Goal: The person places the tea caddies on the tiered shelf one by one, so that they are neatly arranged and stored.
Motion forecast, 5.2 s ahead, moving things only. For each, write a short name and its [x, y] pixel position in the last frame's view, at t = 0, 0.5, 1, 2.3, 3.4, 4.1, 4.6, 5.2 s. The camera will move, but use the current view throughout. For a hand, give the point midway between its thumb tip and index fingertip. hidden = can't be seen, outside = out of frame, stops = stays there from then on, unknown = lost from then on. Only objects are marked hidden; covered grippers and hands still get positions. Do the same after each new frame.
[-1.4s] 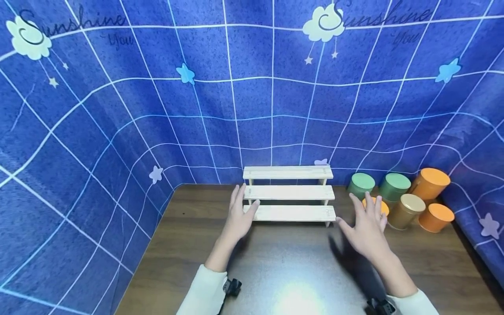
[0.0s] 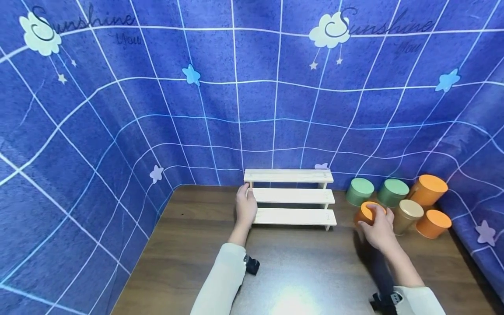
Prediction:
small orange tea caddy: [367, 214] [359, 212] [347, 202] [283, 182] [264, 167] [257, 167] stops
right hand: [359, 214] [355, 209] [342, 198] [279, 180] [261, 168] [260, 172] [256, 171] [271, 172]

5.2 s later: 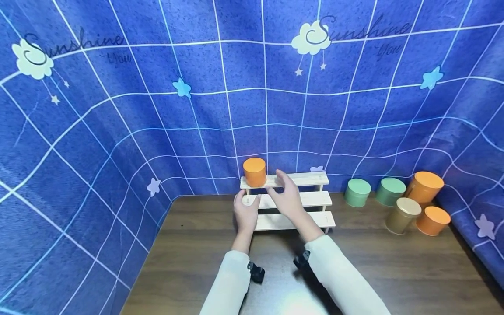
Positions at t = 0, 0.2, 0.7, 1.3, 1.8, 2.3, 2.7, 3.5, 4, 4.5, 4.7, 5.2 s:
tall gold tea caddy: [402, 215] [402, 215] [402, 215] [402, 214] [401, 213] [402, 207] [395, 202] [369, 193] [357, 190] [346, 189] [343, 189] [331, 190]
right hand: [266, 177] [281, 181] [335, 185] [386, 189] [401, 207] [400, 202] [390, 193] [364, 186] [356, 181] [344, 180] [340, 181] [329, 183]

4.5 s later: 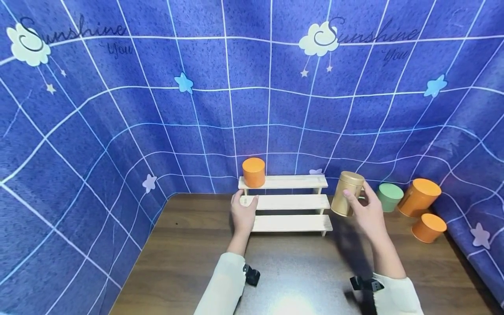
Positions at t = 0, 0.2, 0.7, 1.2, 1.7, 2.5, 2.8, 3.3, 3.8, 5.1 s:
tall gold tea caddy: [346, 193] [343, 193] [332, 194] [319, 192] [306, 185] [291, 179] [285, 176] [280, 169] stops
right hand: [345, 184] [341, 185] [329, 186] [316, 185] [304, 179] [286, 177] [281, 174] [277, 172] [277, 175] [315, 176]

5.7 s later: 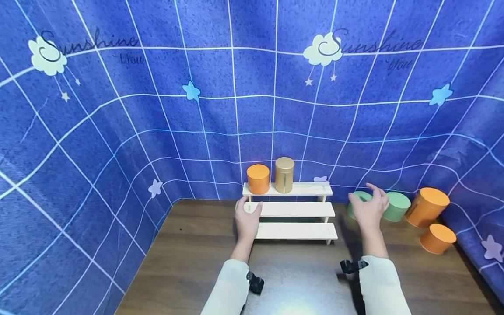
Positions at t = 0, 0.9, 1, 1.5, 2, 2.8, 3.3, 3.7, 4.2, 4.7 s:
green tea caddy: [359, 202] [361, 204] [361, 204] [361, 194] [356, 185] [337, 182] [326, 183] [318, 182] [312, 180] [309, 179]
right hand: [353, 189] [356, 201] [356, 200] [357, 189] [353, 180] [334, 179] [322, 178] [314, 178] [308, 177] [303, 176]

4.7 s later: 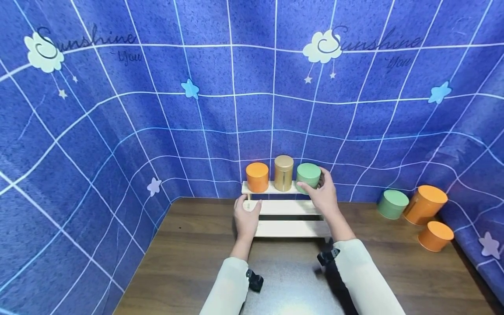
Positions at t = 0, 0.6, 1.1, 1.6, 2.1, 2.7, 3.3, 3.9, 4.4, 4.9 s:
right hand: [302, 175] [302, 179] [301, 180] [301, 180] [318, 183] [347, 188] [376, 199] [384, 206] stops

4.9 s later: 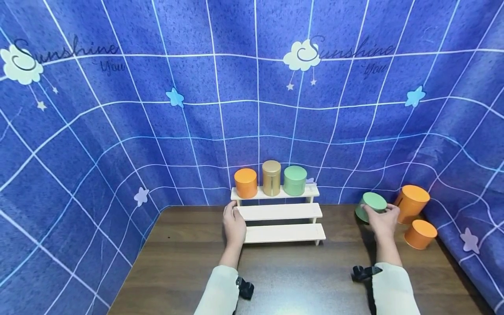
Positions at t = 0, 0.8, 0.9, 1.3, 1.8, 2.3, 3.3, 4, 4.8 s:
green tea caddy: [370, 207] [364, 197] [363, 197] [351, 196] [343, 196] [334, 195] [312, 197] [291, 205] [263, 214]
right hand: [371, 205] [365, 194] [363, 194] [351, 191] [343, 191] [335, 191] [312, 192] [290, 200] [260, 211]

